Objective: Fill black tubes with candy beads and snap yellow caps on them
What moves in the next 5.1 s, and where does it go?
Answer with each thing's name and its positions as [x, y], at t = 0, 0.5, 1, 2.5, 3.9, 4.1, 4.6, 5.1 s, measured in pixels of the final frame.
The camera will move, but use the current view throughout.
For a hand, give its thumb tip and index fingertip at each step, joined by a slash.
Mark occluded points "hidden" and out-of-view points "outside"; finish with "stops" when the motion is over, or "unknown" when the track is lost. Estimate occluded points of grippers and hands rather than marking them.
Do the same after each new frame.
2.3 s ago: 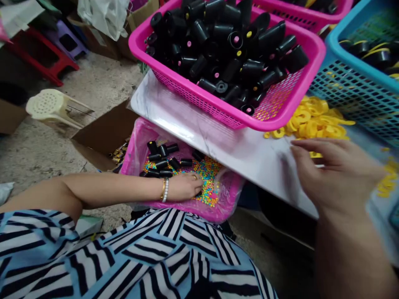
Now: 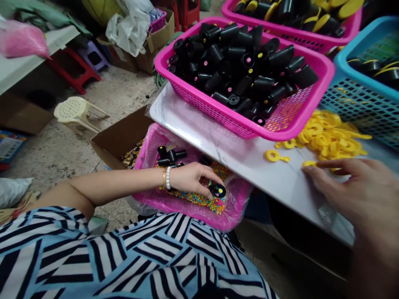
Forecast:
black plastic tube: [217, 190] [219, 188] [221, 186] [251, 168] [251, 166] [246, 169] [248, 172] hidden
yellow ring cap with tab: [310, 165] [315, 171] hidden hidden [260, 165] [255, 167] [261, 168] hidden
left hand: [211, 200]/[223, 191] [206, 184]/[211, 183] [219, 186]/[226, 185] [251, 173]/[252, 166] [263, 176]/[259, 165] [263, 177]/[257, 169] [242, 181]/[251, 171] [178, 186]/[181, 182]

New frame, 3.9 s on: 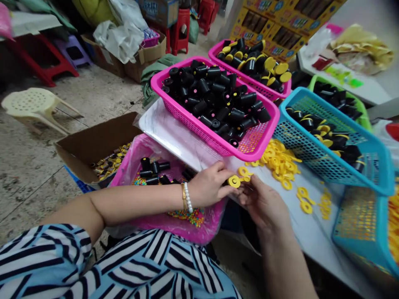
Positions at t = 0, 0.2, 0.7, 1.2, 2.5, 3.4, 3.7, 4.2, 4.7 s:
black plastic tube: hidden hidden hidden [159, 193] [227, 192] [233, 181] stops
yellow ring cap with tab: hidden hidden hidden hidden [253, 181] [239, 181] [239, 179] [240, 181] [241, 182]
left hand: [236, 190]/[234, 181] [236, 191]/[232, 184] [220, 194]/[227, 185] [160, 199]/[163, 195] [222, 196]/[234, 189] [246, 193]/[235, 187] [248, 189]/[237, 188] [248, 192]/[236, 189] [247, 194]/[245, 177]
right hand: [250, 174]/[239, 180] [236, 177]/[237, 182] [229, 183]/[233, 179] [253, 168]/[257, 164] [252, 182]/[254, 173] [241, 177]/[243, 180] [241, 177]/[243, 182] [241, 176]/[247, 181] [249, 177]/[248, 182]

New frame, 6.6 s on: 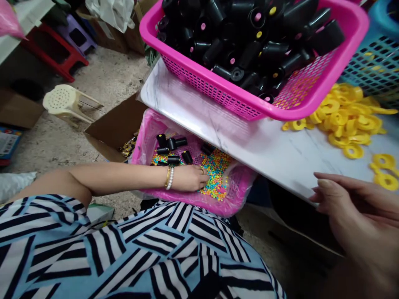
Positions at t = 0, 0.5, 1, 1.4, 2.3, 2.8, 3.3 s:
black plastic tube: hidden [207, 184] [231, 173] [261, 153] [264, 155] [264, 156] [263, 152]
yellow ring cap with tab: hidden hidden hidden hidden [302, 158] [273, 161] [274, 152]
left hand: [204, 186]/[201, 187] [202, 190]/[213, 182] [229, 176]/[243, 173] [254, 159]/[269, 148] [262, 162]/[269, 152] [266, 163]/[270, 154] [269, 165]/[263, 156]

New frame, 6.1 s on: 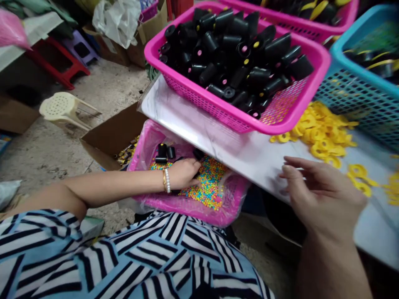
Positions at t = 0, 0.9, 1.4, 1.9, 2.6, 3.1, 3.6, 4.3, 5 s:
black plastic tube: hidden [201, 193] [202, 192] [204, 191] [257, 158] [257, 161] [257, 162] [253, 164] [254, 165]
yellow ring cap with tab: hidden hidden [300, 152] [292, 160] [284, 170] [241, 216] hidden hidden hidden
left hand: [200, 182]/[199, 170] [202, 194]/[206, 195] [200, 193]/[206, 192] [202, 197]/[211, 191] [253, 164]/[258, 154] [258, 169]/[259, 157] [257, 166]/[259, 157] [254, 174]/[257, 163] [255, 174]/[258, 162]
right hand: [282, 168]/[284, 160] [266, 134]/[283, 129] [294, 143]/[304, 127] unknown

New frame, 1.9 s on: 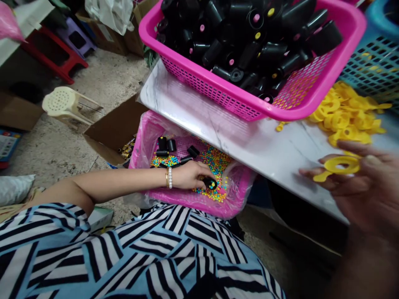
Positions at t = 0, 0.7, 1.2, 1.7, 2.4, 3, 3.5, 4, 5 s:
black plastic tube: [209, 183] [269, 147] [268, 150] [268, 151] [263, 154] [265, 154] [262, 155] [268, 155] [259, 155]
yellow ring cap with tab: [311, 148] [299, 159] [248, 207] hidden hidden hidden hidden hidden hidden
yellow ring cap with tab: hidden hidden hidden hidden hidden [357, 144] [293, 168] [299, 164] [273, 156]
left hand: [208, 189]/[216, 183] [263, 153]/[270, 142] [269, 158]/[270, 146] [268, 156]/[271, 145] [264, 165]/[269, 152] [266, 165]/[269, 151] [265, 163]/[269, 151] [265, 163]/[274, 151] [273, 166]/[270, 156]

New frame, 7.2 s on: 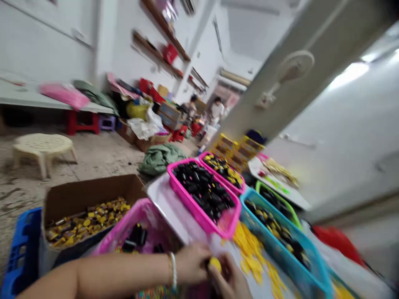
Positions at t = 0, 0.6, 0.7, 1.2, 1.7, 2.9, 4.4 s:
black plastic tube: [209, 265] [279, 227] hidden hidden hidden hidden hidden
black plastic tube: hidden hidden hidden [155, 281] hidden outside [216, 261]
yellow ring cap with tab: [215, 265] [279, 222] hidden hidden hidden hidden hidden
yellow ring cap with tab: hidden hidden hidden [239, 273] hidden [242, 293] [221, 259]
left hand: [212, 281]/[213, 269] [167, 241]/[169, 240] [160, 257]/[162, 257] [153, 272]/[155, 278] outside outside [225, 275]/[221, 260]
right hand: [203, 259]/[208, 261] [285, 237]/[288, 238] [272, 252]/[272, 258] [233, 267]/[235, 267] unknown

